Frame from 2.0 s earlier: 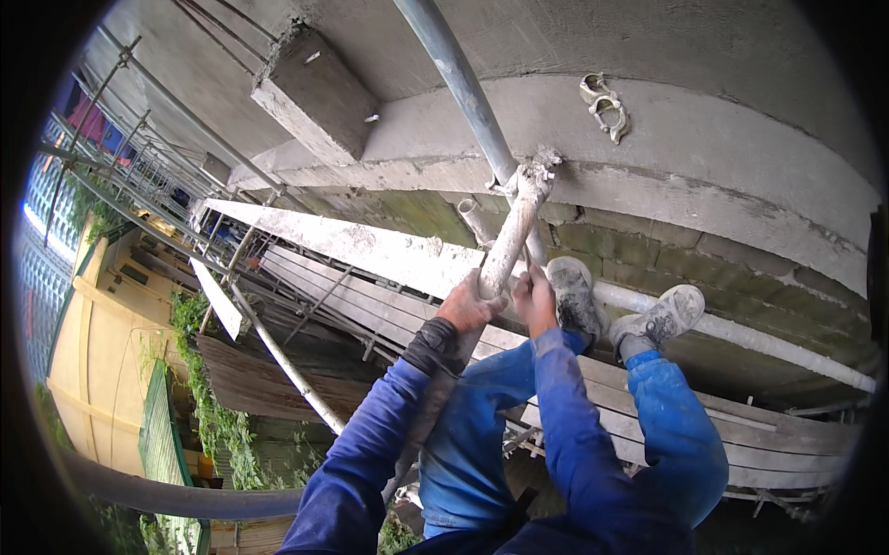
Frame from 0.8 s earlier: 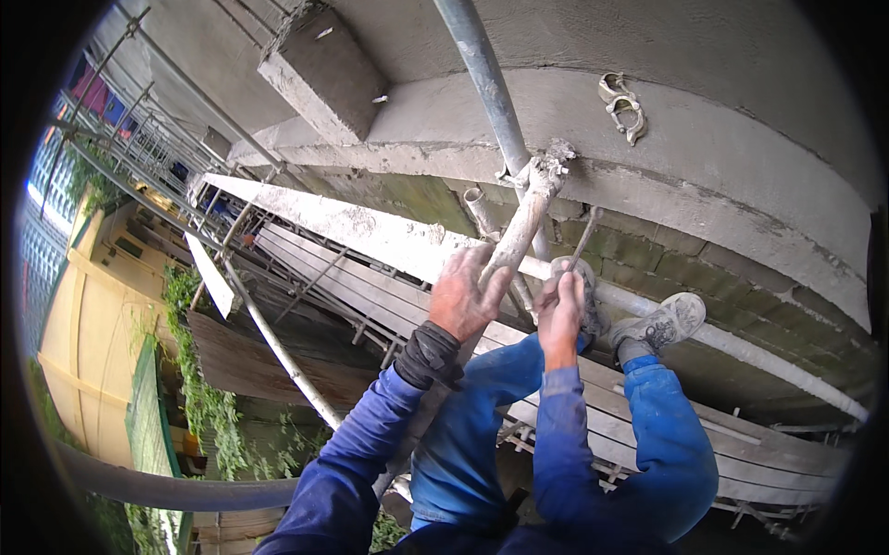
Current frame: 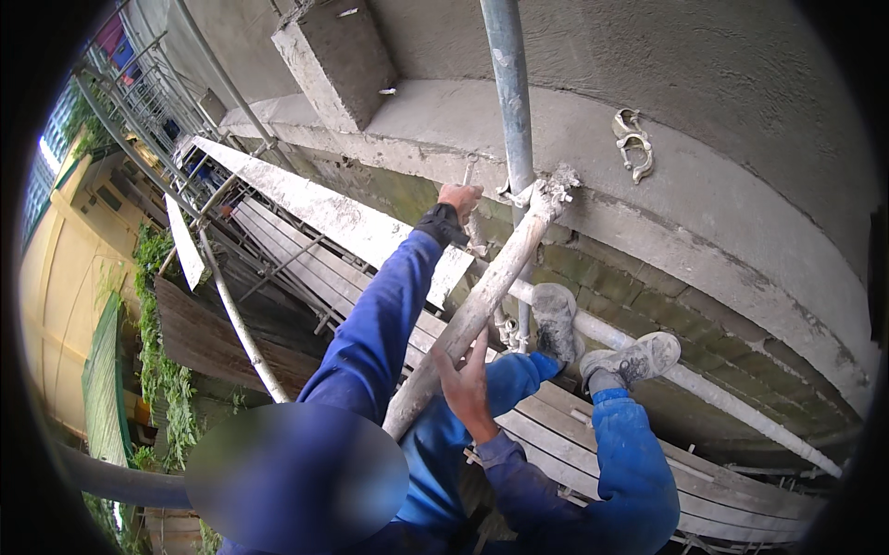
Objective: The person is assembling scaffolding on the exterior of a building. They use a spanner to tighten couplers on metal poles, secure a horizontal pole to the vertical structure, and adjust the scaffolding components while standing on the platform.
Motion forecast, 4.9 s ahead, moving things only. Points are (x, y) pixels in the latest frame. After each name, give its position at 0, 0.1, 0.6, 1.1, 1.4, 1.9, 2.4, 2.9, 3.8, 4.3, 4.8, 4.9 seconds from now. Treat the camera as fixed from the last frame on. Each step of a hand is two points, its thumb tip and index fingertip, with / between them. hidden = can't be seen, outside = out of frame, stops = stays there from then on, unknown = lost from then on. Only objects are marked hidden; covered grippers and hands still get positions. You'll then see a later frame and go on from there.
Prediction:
metal ring spanner: (467, 180) (480, 179) (486, 182) (484, 179) (491, 179) (493, 179) (493, 181) (492, 178) (496, 180) (485, 176) (485, 175) (493, 179)
left hand: (484, 187)/(478, 199) (499, 181)/(491, 194) (502, 181)/(497, 192) (503, 182)/(498, 192) (504, 184)/(498, 194) (508, 185)/(498, 194) (503, 185)/(500, 195) (502, 185)/(498, 194) (506, 185)/(499, 196) (501, 184)/(494, 194) (503, 182)/(496, 193) (508, 183)/(502, 194)

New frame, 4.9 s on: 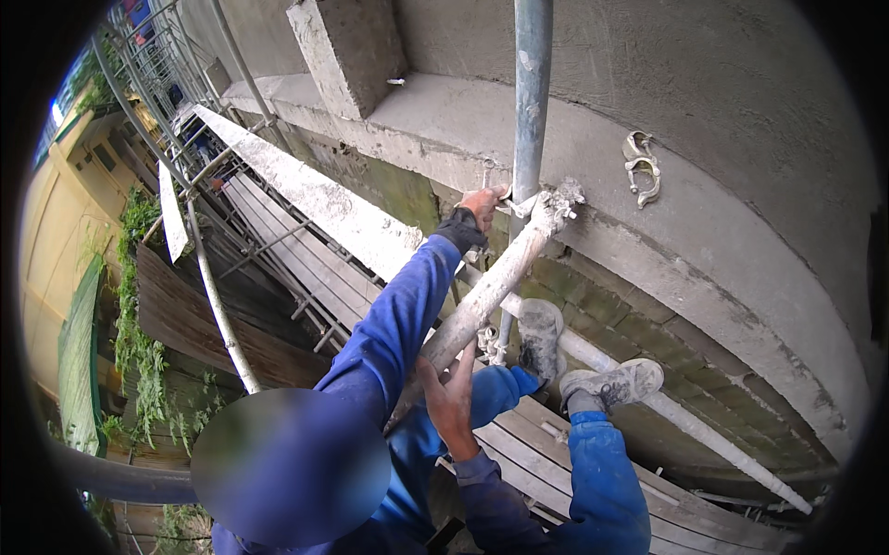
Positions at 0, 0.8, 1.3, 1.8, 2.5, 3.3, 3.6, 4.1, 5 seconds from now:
metal ring spanner: (485, 183) (479, 181) (486, 180) (483, 161) (458, 144) (481, 396) (468, 357) (466, 329) (439, 322)
cement-crusted scaffold pole: (444, 347) (434, 347) (442, 333) (433, 331) (411, 358) (415, 368) (354, 359) (402, 360) (394, 343)
cement-caked scaffold coupler: (542, 210) (534, 206) (535, 202) (539, 188) (542, 177) (554, 193) (554, 193) (554, 193) (516, 165)
left hand: (499, 188)/(492, 199) (492, 186)/(485, 197) (496, 185)/(497, 197) (486, 171)/(486, 179) (475, 156)/(472, 172) (402, 472)/(412, 456) (337, 513)/(342, 502) (440, 234)/(442, 233) (488, 139)/(511, 153)
right hand: (419, 363)/(465, 335) (414, 359)/(451, 334) (441, 306)/(461, 292) (435, 301)/(457, 285) (449, 292)/(468, 274) (518, 338)/(511, 341) (479, 356)/(469, 358) (439, 337)/(433, 333) (403, 348)/(428, 309)

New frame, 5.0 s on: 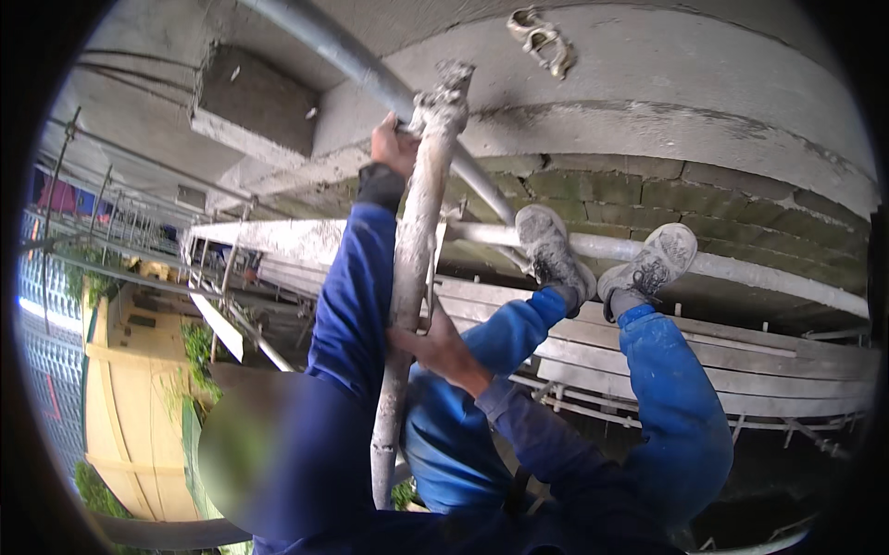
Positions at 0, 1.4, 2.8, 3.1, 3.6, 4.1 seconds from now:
metal ring spanner: (432, 284) hidden (383, 463) (340, 488) (313, 496) (333, 498)
cement-crusted scaffold pole: (404, 319) (356, 476) (365, 467) (323, 501) (289, 502) (297, 484)
cement-caked scaffold coupler: (433, 114) (350, 198) stops
pale metal scaffold coupler: hidden (337, 505) (345, 503) (311, 522) (296, 520) (294, 514)
left hand: (408, 105)/(437, 103) (373, 271)/(368, 248) (330, 481)/(349, 471) (287, 495)/(311, 486) outside (314, 549)/(271, 507)
right hand: (405, 321)/(423, 277) (420, 299)/(428, 281) (380, 488)/(402, 500) (342, 511)/(356, 517) (314, 527)/(326, 524) (340, 514)/(359, 502)

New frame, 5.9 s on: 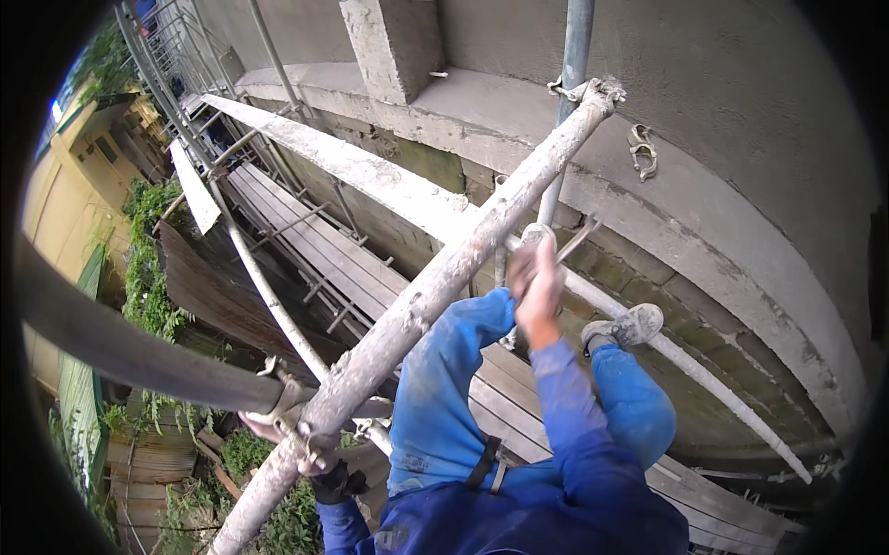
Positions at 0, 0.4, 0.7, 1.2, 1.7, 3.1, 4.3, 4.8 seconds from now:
metal ring spanner: (574, 243) (383, 406) (374, 405) (390, 357) (412, 297) (441, 320) (466, 278) (417, 295)
cement-crusted scaffold pole: (417, 305) (357, 366) (350, 387) (339, 348) (420, 283) (332, 383) (357, 347) (360, 374)
pale metal scaffold coupler: (294, 423) (297, 413) (302, 417) (276, 406) hidden (282, 410) (276, 408) (290, 415)
left hand: (314, 455)/(238, 412) (313, 449)/(238, 394) (319, 463)/(250, 384) (301, 449)/(216, 376) (355, 414)/(267, 325) (300, 461)/(229, 378) (285, 456)/(215, 381) (277, 443)/(222, 384)
right hand: (554, 231)/(524, 243) (377, 403)/(377, 372) (345, 439)/(340, 402) (314, 438)/(307, 389) (391, 335)/(394, 290) (410, 327)/(408, 334) (421, 306)/(423, 297) (435, 324)/(426, 323)

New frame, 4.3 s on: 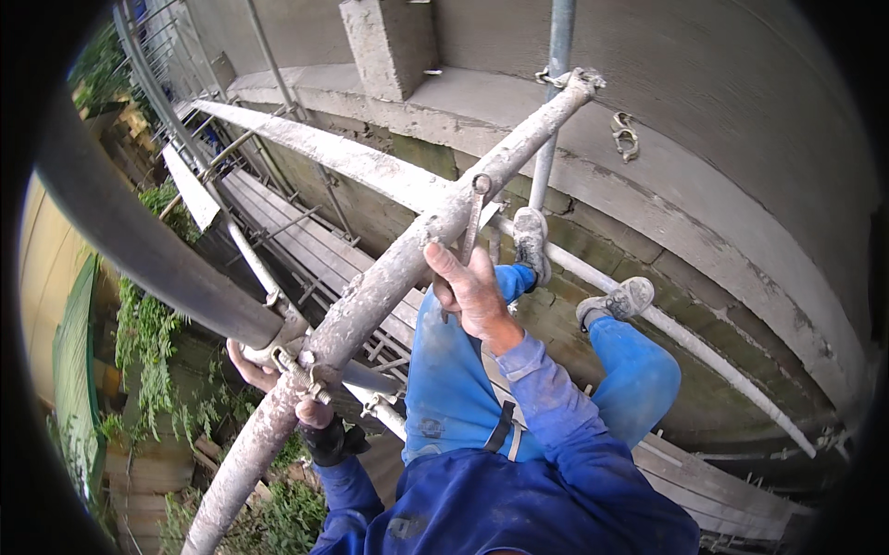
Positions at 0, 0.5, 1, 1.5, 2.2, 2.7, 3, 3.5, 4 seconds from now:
metal ring spanner: (472, 226) (420, 264) (308, 281) (298, 291) (296, 285) (313, 314) (300, 317) (265, 288) (253, 287)
cement-crusted scaffold pole: (375, 291) (377, 319) (355, 345) (358, 348) (360, 347) (361, 346) (359, 354) (361, 350) (382, 361)
pale metal scaffold coupler: (292, 361) (309, 366) (302, 375) (307, 376) (310, 373) (313, 371) (309, 377) (311, 372) (316, 378)
left hand: (302, 405)/(227, 343) (294, 391)/(235, 344) (280, 377)/(229, 352) (274, 367)/(236, 344) (267, 367)/(241, 342) (267, 365)/(248, 340) (263, 377)/(250, 351) (258, 365)/(264, 340) (257, 389)/(270, 354)
right hand: (435, 249)/(433, 248) (438, 288)/(429, 291) (326, 283)/(314, 273) (314, 283)/(300, 282) (315, 261)/(297, 271) (320, 320)/(306, 316) (301, 322)/(295, 313) (281, 309)/(280, 325) (272, 317)/(274, 323)

